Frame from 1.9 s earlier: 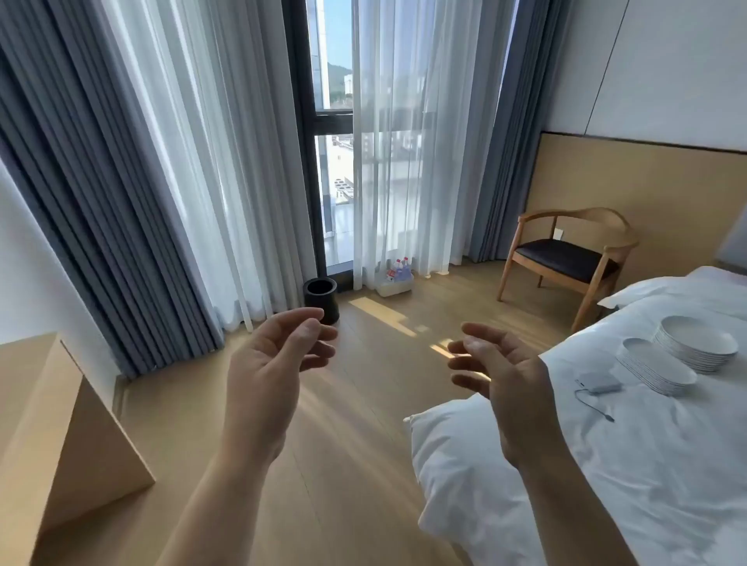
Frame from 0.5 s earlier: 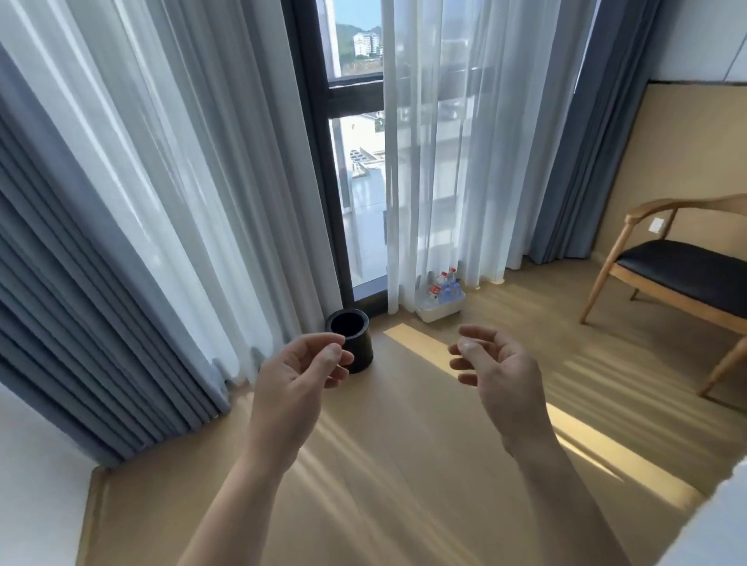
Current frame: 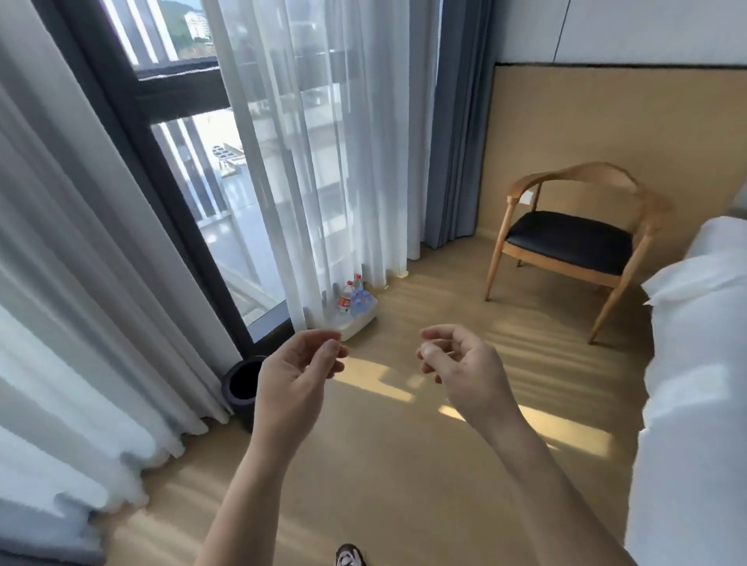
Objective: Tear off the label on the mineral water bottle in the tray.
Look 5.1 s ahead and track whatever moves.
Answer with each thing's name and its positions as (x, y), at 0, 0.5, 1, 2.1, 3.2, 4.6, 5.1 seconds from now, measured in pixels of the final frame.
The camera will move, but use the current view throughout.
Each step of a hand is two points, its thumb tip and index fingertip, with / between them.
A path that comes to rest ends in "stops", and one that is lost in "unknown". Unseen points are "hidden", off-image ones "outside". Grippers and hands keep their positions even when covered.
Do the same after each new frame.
clear water bottle with red cap: (345, 302) (345, 302) (345, 302) (345, 302) (345, 302) (331, 296) (344, 277)
red and white bottle label: hidden hidden (341, 302) (341, 302) (341, 302) (330, 299) (344, 281)
left hand: (332, 343)/(343, 338) (310, 232)/(318, 228) (294, 172)/(300, 167) (351, 164)/(353, 160) (343, 250)/(346, 248) (323, 287)/(322, 287) (349, 279)/(340, 272)
right hand: (425, 345)/(420, 338) (374, 242)/(369, 235) (371, 177)/(368, 176) (372, 178)/(368, 174) (358, 258)/(355, 256) (327, 281)/(330, 284) (337, 255)/(339, 261)

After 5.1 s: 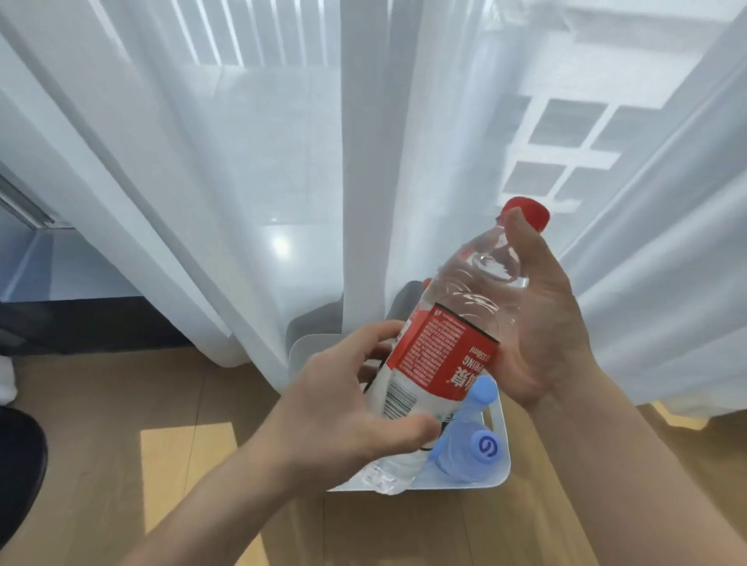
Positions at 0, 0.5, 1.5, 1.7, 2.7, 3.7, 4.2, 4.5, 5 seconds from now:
clear water bottle with red cap: (453, 341) (463, 349) (461, 383) (478, 413) (492, 426) (513, 349) (391, 349) (385, 359) (383, 375)
red and white bottle label: (434, 368) (440, 380) (418, 386) (418, 418) (384, 321) (318, 398) (321, 441) stops
left hand: (451, 424)/(441, 329) (398, 350)/(403, 377) (376, 312)/(401, 319) (372, 325)/(412, 377) (357, 351)/(347, 338) (306, 448)/(306, 419) (332, 410)/(318, 379) (327, 341)/(327, 331) (343, 336)/(346, 324)
right hand: (509, 208)/(493, 254) (542, 203)/(524, 274) (535, 257)/(528, 265) (576, 292)/(568, 291) (544, 304)/(516, 288) (540, 263)/(551, 285) (381, 309)/(385, 303) (376, 325)/(379, 316) (360, 363)/(379, 314)

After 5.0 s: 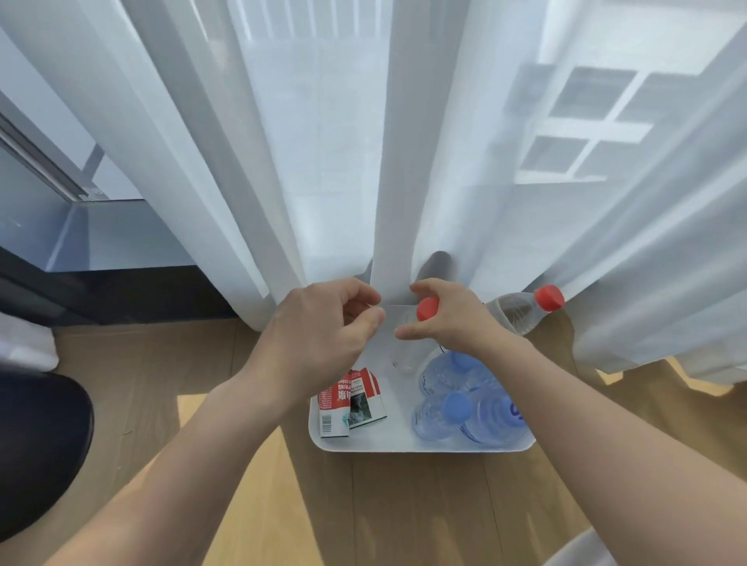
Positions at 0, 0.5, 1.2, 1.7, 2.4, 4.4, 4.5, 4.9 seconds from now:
clear water bottle with red cap: (504, 319) (496, 322) (614, 264) (593, 296) (593, 289) (631, 313) (628, 319) (601, 338)
red and white bottle label: (465, 336) (468, 331) (558, 291) (527, 343) (527, 336) (527, 363) (521, 356) (523, 385)
left hand: (383, 300)/(384, 289) (424, 305)/(427, 298) (503, 265)/(496, 243) (494, 301)/(512, 284) (478, 289)/(493, 316) (467, 350)/(488, 360) (463, 333)/(466, 329) (529, 369)/(543, 386)
right hand: (393, 332)/(409, 284) (507, 290)/(532, 296) outside/(719, 161) (728, 90)/(663, 167) (703, 94)/(646, 158) outside/(710, 129) outside/(706, 158) outside/(667, 150)

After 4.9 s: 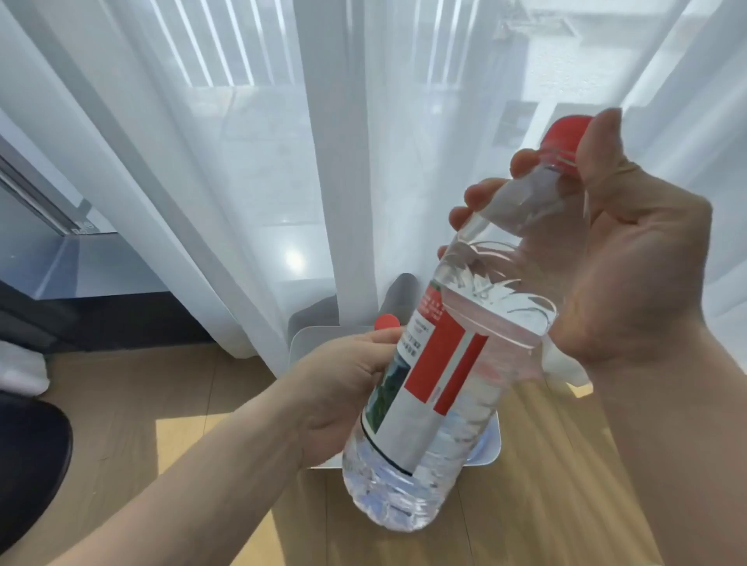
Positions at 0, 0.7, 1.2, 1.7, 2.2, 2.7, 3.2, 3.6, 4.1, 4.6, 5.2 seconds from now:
clear water bottle with red cap: (473, 327) (522, 289) (488, 271) (438, 301) (442, 304) (444, 336) (430, 343) stops
small water bottle with blue cap: (412, 387) (412, 387) (412, 387) (412, 387) (412, 387) (412, 387) (406, 387) (407, 348) (482, 264) (466, 277) (501, 216)
red and white bottle label: (423, 373) (315, 368) (322, 430) (350, 410) (358, 414) stops
clear label with blue print: hidden hidden hidden hidden hidden hidden hidden (409, 366) (466, 314) (450, 335) (302, 248)
left hand: (441, 364)/(456, 380) (310, 302)/(308, 304) (289, 401)/(299, 390) (330, 357)/(329, 329) (345, 347)/(345, 316) (354, 355)/(353, 331) (351, 343)/(350, 311) (363, 324)/(365, 296) (406, 285)/(451, 281) (407, 310)/(421, 311) (296, 236)/(310, 240)
right hand: (583, 115)/(513, 176) (596, 126)/(568, 170) (524, 163)/(528, 185) (432, 250)/(450, 241) (434, 280)/(448, 270) (442, 336)/(469, 310) (412, 390)/(436, 382) (416, 322)/(439, 324) (609, 96)/(526, 130) (529, 113)/(465, 160) (526, 107)/(568, 134)

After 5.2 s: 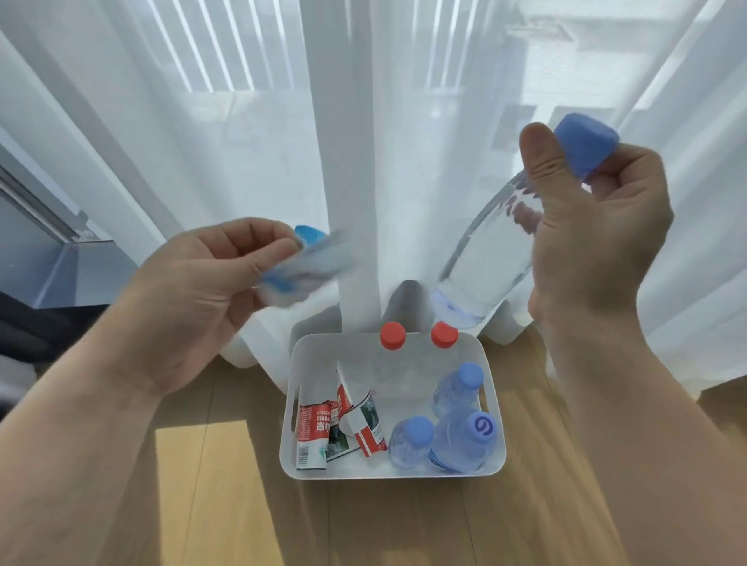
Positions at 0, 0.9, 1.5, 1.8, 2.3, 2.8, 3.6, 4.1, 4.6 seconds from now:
small water bottle with blue cap: (508, 233) (434, 324) (411, 398) (408, 409) (417, 404) stops
small water bottle with blue cap: (458, 391) (458, 391) (456, 390) (456, 390) (455, 389) (588, 265) (524, 342) (529, 286) (505, 296)
clear label with blue print: (306, 263) (313, 383) (317, 389) (317, 389) (317, 389) (317, 389) (317, 389) (317, 389) hidden
clear label with blue print: hidden hidden hidden hidden hidden (552, 286) (505, 389) (469, 334) (468, 355)
left hand: (300, 253)/(314, 256) (288, 339)/(290, 346) (318, 310)/(313, 311) (317, 307)/(315, 309) (329, 315)/(327, 318) (406, 309)/(413, 315) (432, 343)/(438, 356) (344, 291)/(350, 288) (446, 352)/(443, 327)
right hand: (530, 122)/(572, 148) (411, 272)/(450, 256) (438, 389)/(418, 367) (445, 396)/(423, 376) (467, 393)/(470, 374) (735, 153)/(662, 177) (587, 128)/(509, 189) (580, 134)/(539, 175) (573, 128)/(513, 181)

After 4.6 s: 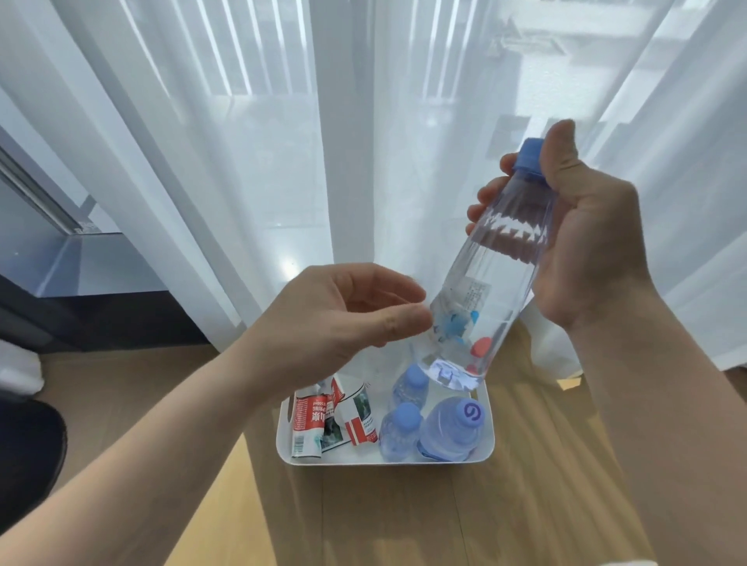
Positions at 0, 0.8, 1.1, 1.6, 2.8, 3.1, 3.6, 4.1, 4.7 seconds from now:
small water bottle with blue cap: (490, 274) (469, 297) (463, 345) (450, 375) (425, 368) hidden hidden hidden hidden
small water bottle with blue cap: (400, 432) (400, 432) (400, 432) (400, 432) (388, 361) (444, 304) (455, 327) (481, 340) (462, 324)
clear label with blue print: (453, 317) (328, 361) (323, 374) (347, 416) stops
clear label with blue print: hidden hidden hidden hidden (378, 375) (437, 314) (447, 341) (477, 346) (434, 334)
left hand: (434, 317)/(433, 302) (317, 351)/(319, 359) (325, 370)/(314, 364) (339, 351)/(336, 344) (356, 325)/(362, 329) (380, 288)/(410, 298) (423, 324)/(441, 325) (437, 347)/(433, 335) (407, 312)/(405, 318)
right hand: (551, 120)/(498, 167) (446, 227)/(460, 232) (441, 330)/(457, 311) (455, 387)/(454, 360) (373, 337)/(394, 325) (527, 156)/(460, 181) (510, 177)/(460, 204) (500, 167)/(450, 194) (509, 173)/(460, 207)

